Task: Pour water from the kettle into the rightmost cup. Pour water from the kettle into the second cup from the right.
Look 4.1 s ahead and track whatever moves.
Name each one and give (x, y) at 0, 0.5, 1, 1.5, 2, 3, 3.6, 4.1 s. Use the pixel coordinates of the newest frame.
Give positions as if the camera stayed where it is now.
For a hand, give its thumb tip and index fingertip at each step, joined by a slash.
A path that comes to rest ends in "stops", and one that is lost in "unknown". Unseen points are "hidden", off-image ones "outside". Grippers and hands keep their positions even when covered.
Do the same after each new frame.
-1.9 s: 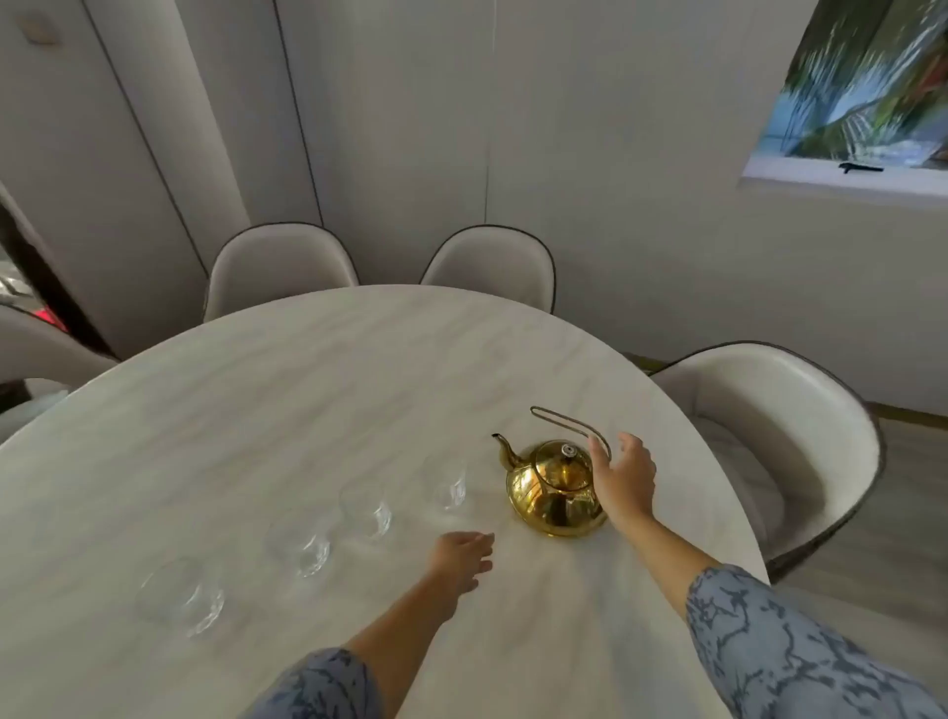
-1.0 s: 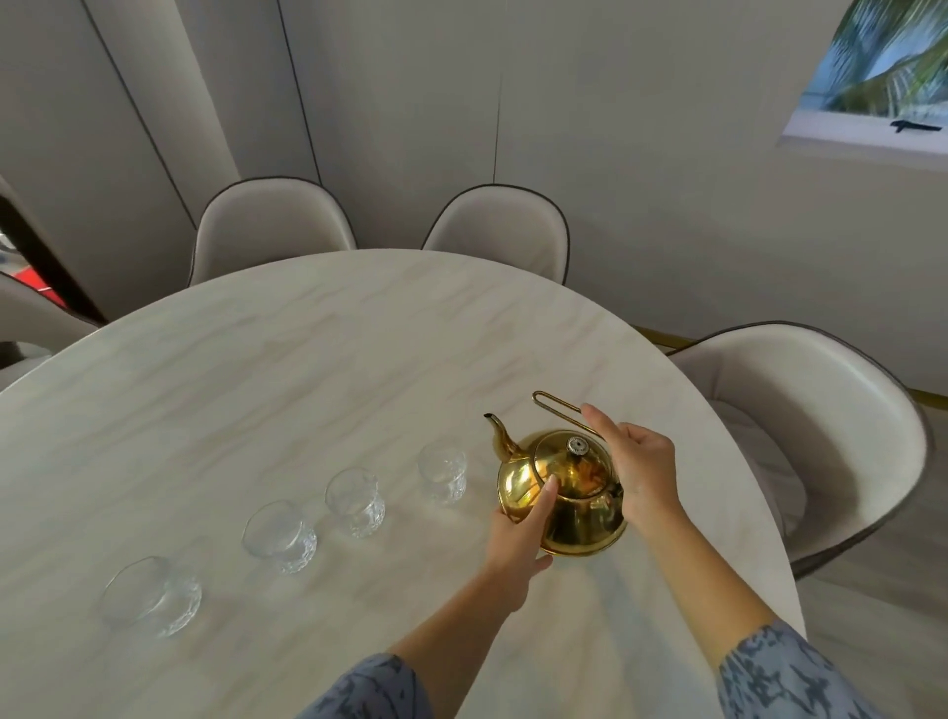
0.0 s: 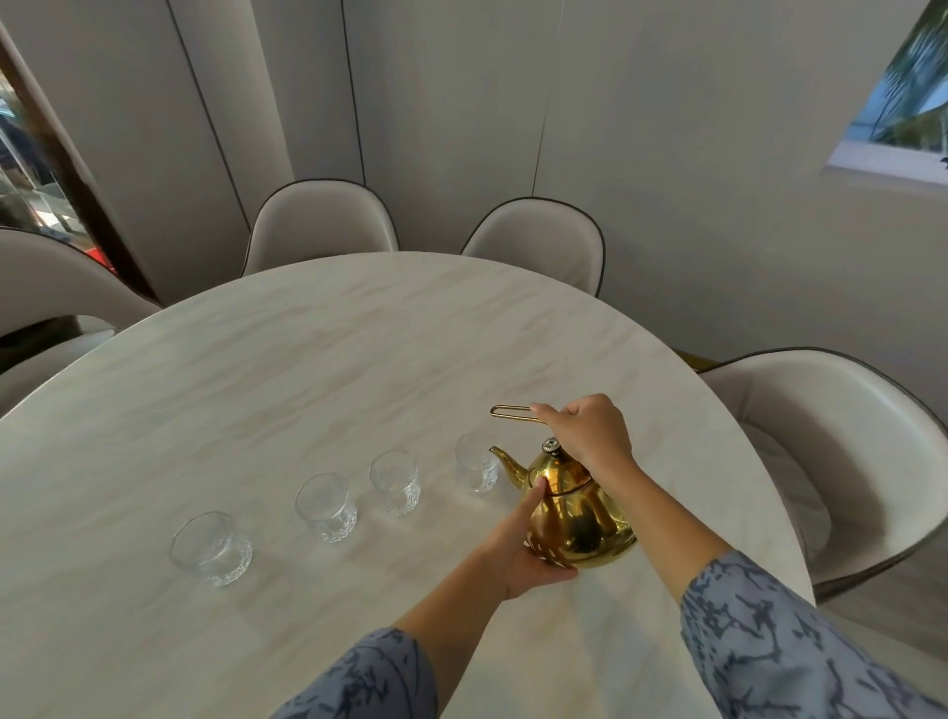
golden kettle: (572, 507) (575, 499) (583, 498) (591, 490) (595, 489) (577, 504) (541, 519) (492, 524)
left hand: (557, 475)/(547, 517) (558, 468)/(555, 513) (565, 470)/(557, 509) (571, 461)/(562, 498) (577, 460)/(569, 498) (557, 473)/(546, 508) (518, 482)/(519, 516) (467, 494)/(481, 531)
right hand: (533, 401)/(562, 436) (530, 392)/(559, 422) (530, 392)/(560, 417) (533, 380)/(563, 405) (533, 375)/(562, 398) (538, 397)/(564, 433) (517, 410)/(542, 454) (441, 410)/(467, 444)

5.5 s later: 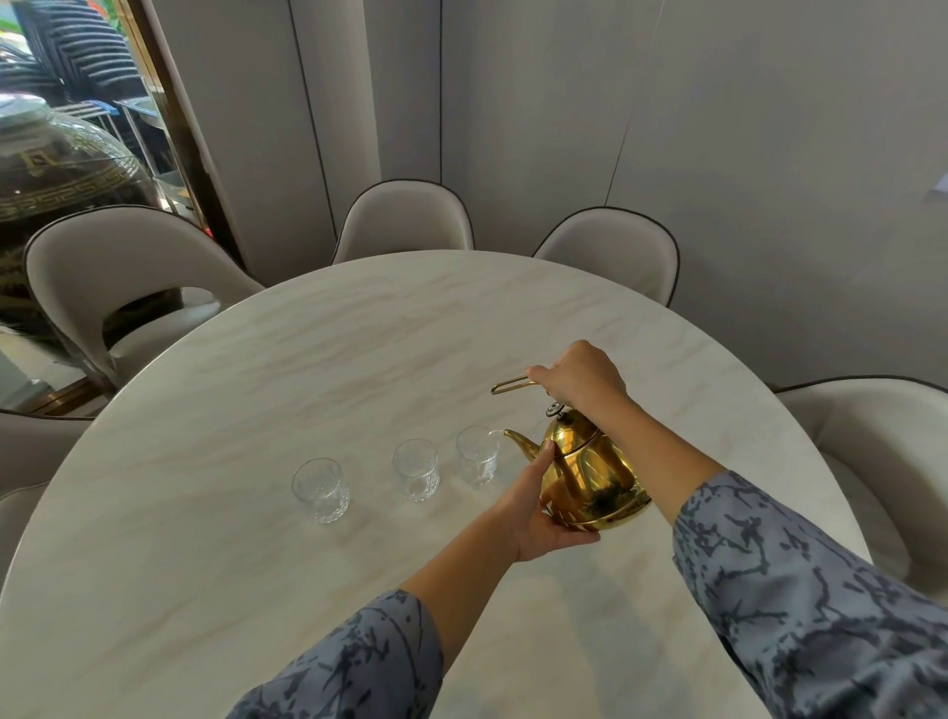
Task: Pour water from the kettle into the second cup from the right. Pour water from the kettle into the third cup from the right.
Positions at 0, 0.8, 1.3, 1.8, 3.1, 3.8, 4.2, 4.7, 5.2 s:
golden kettle: (587, 473) (587, 473) (585, 477) (568, 494) (496, 513) (499, 495) (502, 491) (505, 488) (508, 484)
left hand: (563, 443)/(554, 484) (563, 442)/(557, 487) (564, 446)/(556, 488) (548, 462)/(548, 498) (479, 486)/(486, 525) (476, 464)/(489, 511) (475, 461)/(491, 515) (478, 461)/(494, 514) (478, 453)/(499, 510)
right hand: (529, 367)/(554, 383) (528, 366)/(552, 381) (529, 370)/(554, 385) (534, 391)/(560, 422) (457, 403)/(479, 430) (447, 385)/(469, 402) (444, 386)/(466, 400) (446, 386)/(466, 399) (443, 378)/(465, 389)

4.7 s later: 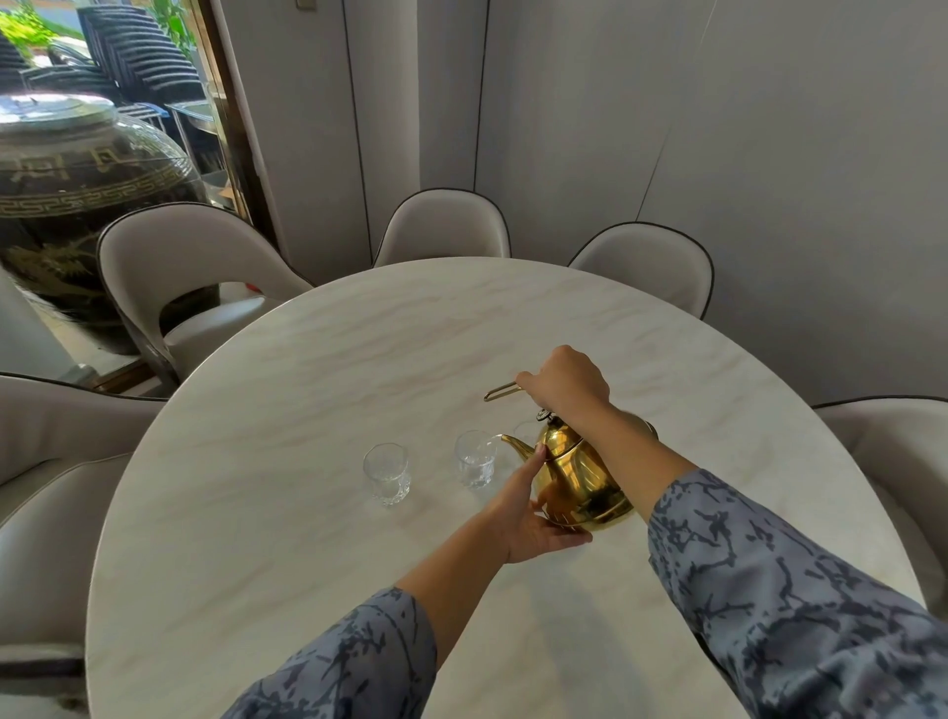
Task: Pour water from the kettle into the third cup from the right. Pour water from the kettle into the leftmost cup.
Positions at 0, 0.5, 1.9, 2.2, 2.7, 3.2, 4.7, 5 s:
golden kettle: (578, 474) (581, 470) (547, 497) (513, 491) (474, 491) (477, 475) stops
left hand: (555, 447)/(558, 501) (556, 440)/(563, 497) (525, 460)/(520, 491) (490, 458)/(491, 490) (448, 467)/(459, 505) (449, 448)/(461, 499) (457, 444)/(473, 499) (454, 445)/(472, 500)
right hand: (524, 377)/(547, 389) (523, 371)/(547, 381) (528, 396)/(553, 438) (484, 396)/(511, 428) (418, 399)/(441, 426) (414, 385)/(434, 399) stops

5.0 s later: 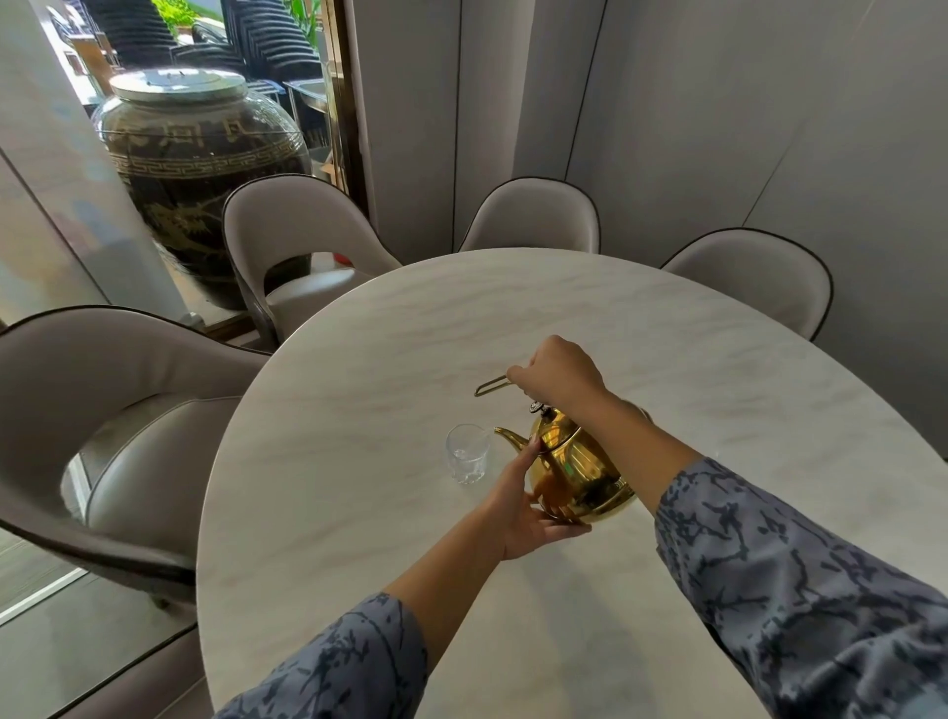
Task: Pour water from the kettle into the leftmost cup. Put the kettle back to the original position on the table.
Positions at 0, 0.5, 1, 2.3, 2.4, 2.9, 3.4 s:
golden kettle: (575, 468) (565, 478) (566, 496) (843, 583) (848, 578) (836, 520) (822, 508)
left hand: (549, 437)/(553, 494) (543, 449)/(545, 498) (546, 463)/(533, 491) (828, 538)/(766, 563) (830, 542)/(777, 564) (811, 507)/(778, 527) (801, 510)/(785, 522)
right hand: (517, 372)/(537, 386) (518, 385)/(542, 397) (545, 396)/(576, 432) (897, 503)/(896, 548) (897, 501)/(893, 542) (885, 459)/(872, 492) (868, 452)/(847, 484)

